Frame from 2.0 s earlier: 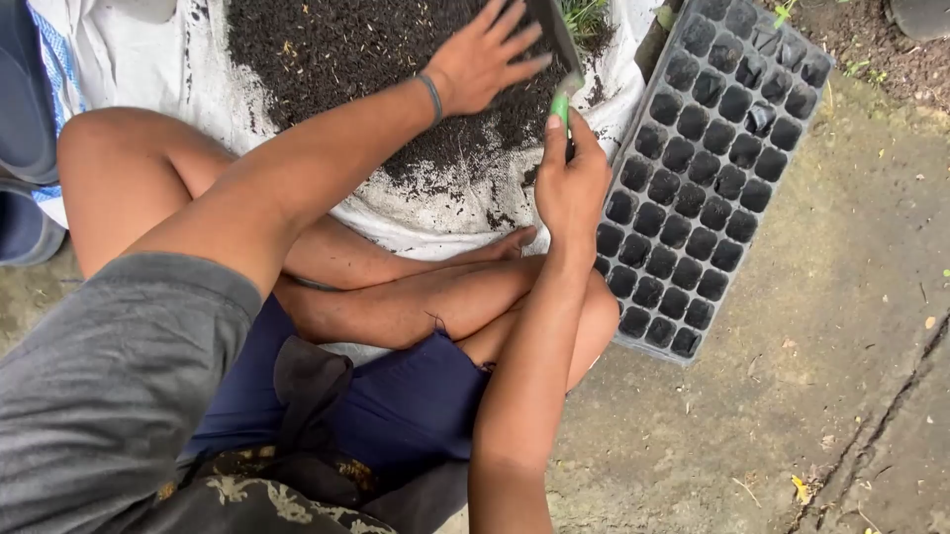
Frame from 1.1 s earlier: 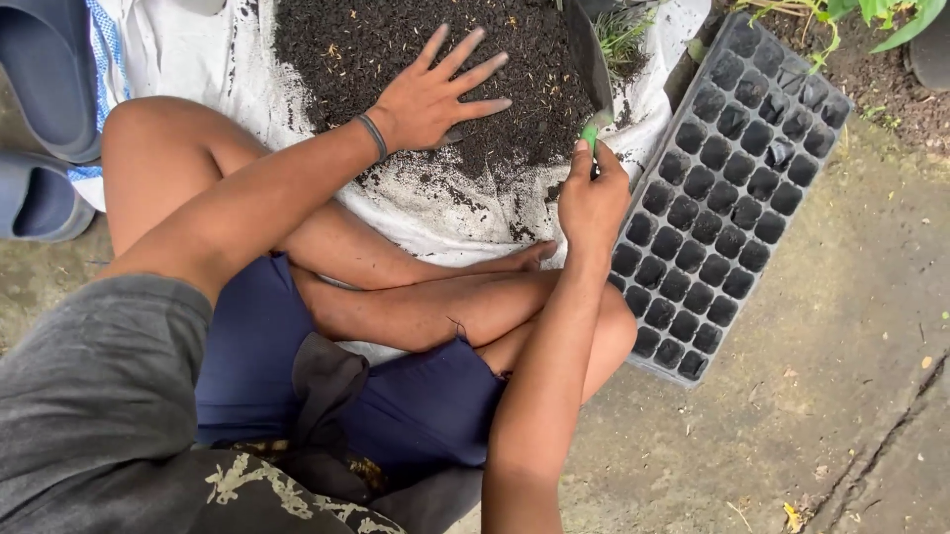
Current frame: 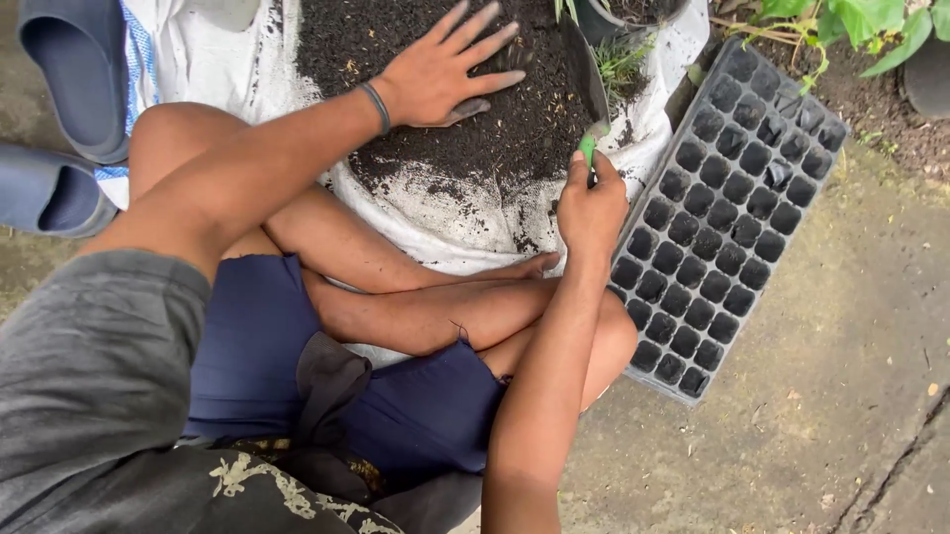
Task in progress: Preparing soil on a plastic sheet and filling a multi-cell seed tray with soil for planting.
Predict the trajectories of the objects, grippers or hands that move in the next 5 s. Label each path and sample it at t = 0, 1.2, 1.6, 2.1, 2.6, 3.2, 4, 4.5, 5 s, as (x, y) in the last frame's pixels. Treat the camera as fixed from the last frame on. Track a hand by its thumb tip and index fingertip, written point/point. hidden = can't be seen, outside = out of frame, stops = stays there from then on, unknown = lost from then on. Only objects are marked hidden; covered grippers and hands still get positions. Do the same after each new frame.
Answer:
garden trowel with green handle: (595, 107) (582, 108) (563, 119) (576, 102) (580, 108) (583, 110) (599, 116) (594, 116) (586, 118)
left hand: (483, 102)/(519, 70) (438, 187)/(489, 187) (443, 205)/(488, 189) (453, 232)/(506, 180) (474, 236)/(514, 168) (491, 163)/(517, 100) (432, 192)/(477, 157) (411, 133)/(437, 73) (394, 134)/(420, 67)
right hand: (582, 160)/(595, 156) (578, 162)/(583, 155) (564, 172)/(567, 163) (573, 156)/(576, 150) (582, 163)/(585, 158) (575, 163)/(589, 157) (588, 168)/(598, 168) (587, 175)/(599, 172) (579, 169)/(592, 168)

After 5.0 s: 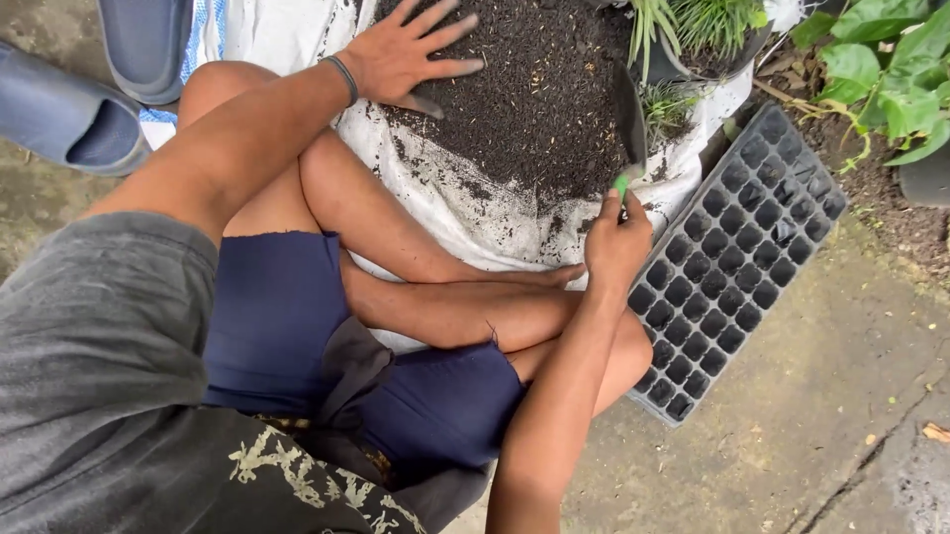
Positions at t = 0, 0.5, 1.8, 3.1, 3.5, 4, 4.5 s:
garden trowel with green handle: (632, 145) (633, 143) (640, 141) (637, 142) (637, 147) (622, 136) (464, 104)
left hand: (440, 120)/(481, 61) (426, 171)/(479, 127) (490, 217)/(546, 168) (419, 97)/(468, 19) (477, 181)/(521, 139) (470, 135)/(496, 50) (391, 91)/outside
right hand: (617, 192)/(625, 193) (617, 193)/(623, 191) (622, 190)/(628, 185) (621, 192)/(627, 187) (623, 196)/(626, 192) (607, 191)/(618, 185) (476, 146)/(489, 139)

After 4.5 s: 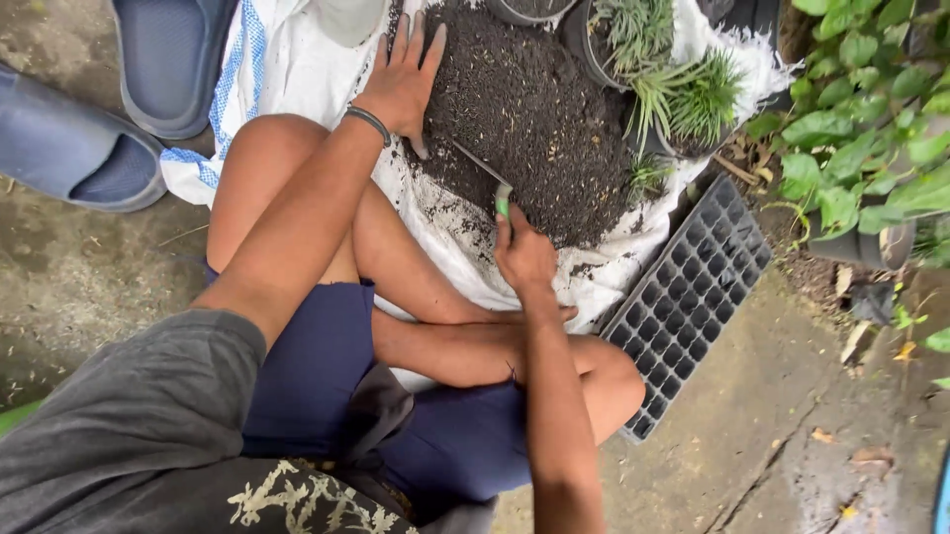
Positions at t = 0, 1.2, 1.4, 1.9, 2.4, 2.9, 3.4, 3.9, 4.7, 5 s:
garden trowel with green handle: (491, 175) (571, 168) (589, 221) (559, 136) (539, 146) (542, 220) (487, 168) (569, 188) (615, 206) (625, 188)
left hand: (416, 152)/(438, 26) (434, 101)/(453, 55) (433, 122)/(454, 27) (457, 137)/(488, 44) (447, 119)/(489, 61) (456, 153)/(474, 38) (462, 107)/(485, 36) (480, 183)/(483, 59) (527, 142)/(576, 143) (532, 125)/(569, 87)
right hand: (505, 218)/(511, 205) (557, 201)/(563, 224) (567, 270)/(554, 254) (545, 154)/(526, 176) (525, 171)/(511, 194) (536, 270)/(549, 261) (500, 216)/(505, 207) (563, 237)/(561, 227) (595, 245)/(580, 239) (595, 235)/(593, 223)

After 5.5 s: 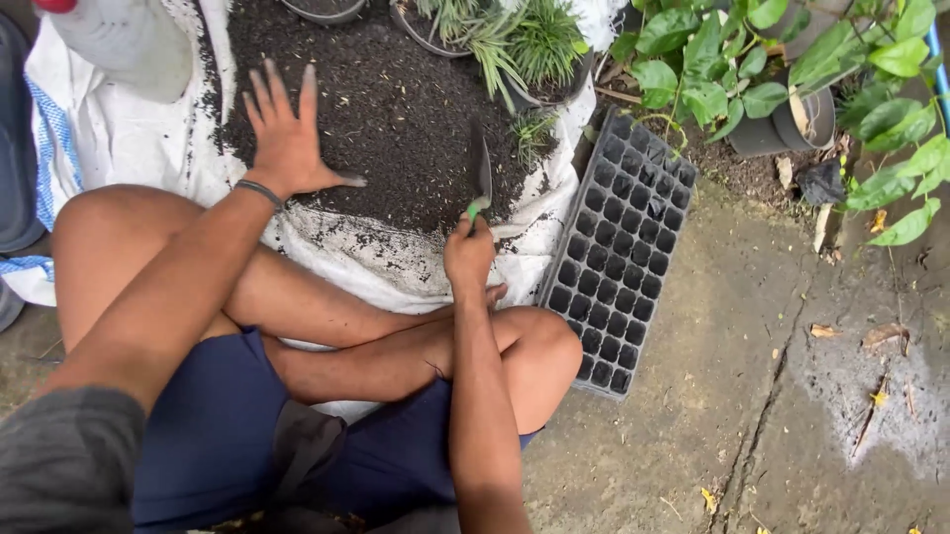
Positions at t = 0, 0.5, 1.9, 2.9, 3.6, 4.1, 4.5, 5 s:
garden trowel with green handle: (482, 184) (479, 179) (484, 179) (484, 165) (484, 182) (466, 160) (503, 220) (486, 194)
left hand: (359, 181)/(309, 68) (371, 185)/(336, 71) (361, 175)/(320, 67) (367, 178)/(335, 89) (386, 170)/(350, 58) (356, 154)/(360, 82) (358, 197)/(287, 86) (352, 170)/(347, 97)
right hand: (467, 219)/(460, 224) (460, 215)/(467, 214) (465, 213)/(472, 214) (477, 202)/(459, 198) (474, 218)/(463, 221) (449, 213)/(465, 202) (475, 244)/(475, 249) (455, 236)/(471, 228)

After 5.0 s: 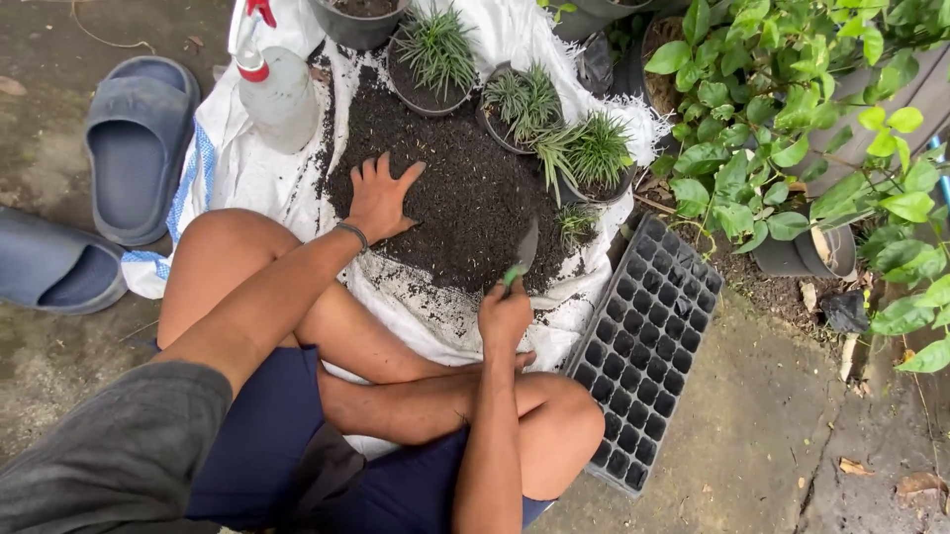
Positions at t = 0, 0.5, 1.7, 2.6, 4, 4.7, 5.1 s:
garden trowel with green handle: (525, 252) (518, 251) (525, 243) (485, 160) (513, 251) (569, 250) (571, 251)
left hand: (410, 221)/(419, 162) (420, 241)/(412, 165) (420, 246)/(412, 154) (421, 237)/(388, 143) (392, 192)/(414, 174) (460, 288)/(510, 253) (487, 255)/(510, 230)
right hand: (494, 285)/(508, 282) (496, 270)/(503, 269) (506, 274)/(507, 273) (481, 198)/(494, 181) (520, 301)/(530, 282) (559, 290)/(567, 283) (556, 292)/(562, 286)

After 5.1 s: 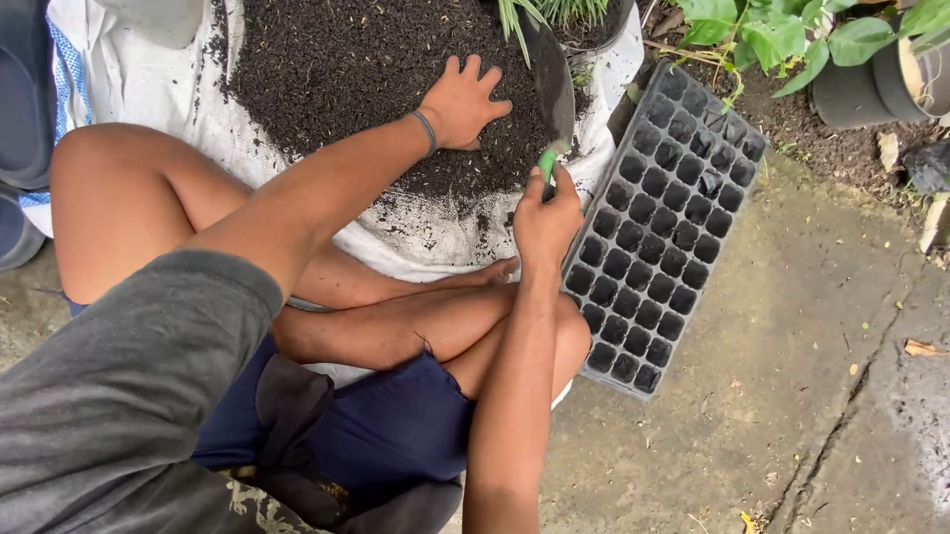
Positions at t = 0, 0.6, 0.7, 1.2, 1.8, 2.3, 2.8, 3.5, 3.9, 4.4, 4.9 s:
garden trowel with green handle: (558, 119) (554, 121) (550, 122) (546, 128) (555, 131) (548, 126) (429, 154) (430, 75) (456, 113) (371, 113) (443, 68)
left hand: (472, 138)/(496, 103) (422, 165)/(454, 61) (418, 164)/(447, 57) (415, 80)/(459, 49) (523, 128)/(521, 56) (378, 162)/(371, 40) (323, 73)/(345, 8) (334, 140)/outside (344, 93)/outside (331, 80)/(341, 12) (313, 110)/outside
right hand: (539, 175)/(550, 167) (538, 178)/(548, 167) (536, 177)/(549, 165) (535, 182)/(547, 171) (540, 184)/(550, 176) (538, 183)/(550, 173) (458, 209)/(459, 182) (459, 126)/(457, 109) (482, 174)/(487, 155) (406, 153)/(405, 132) (463, 134)/(475, 116)

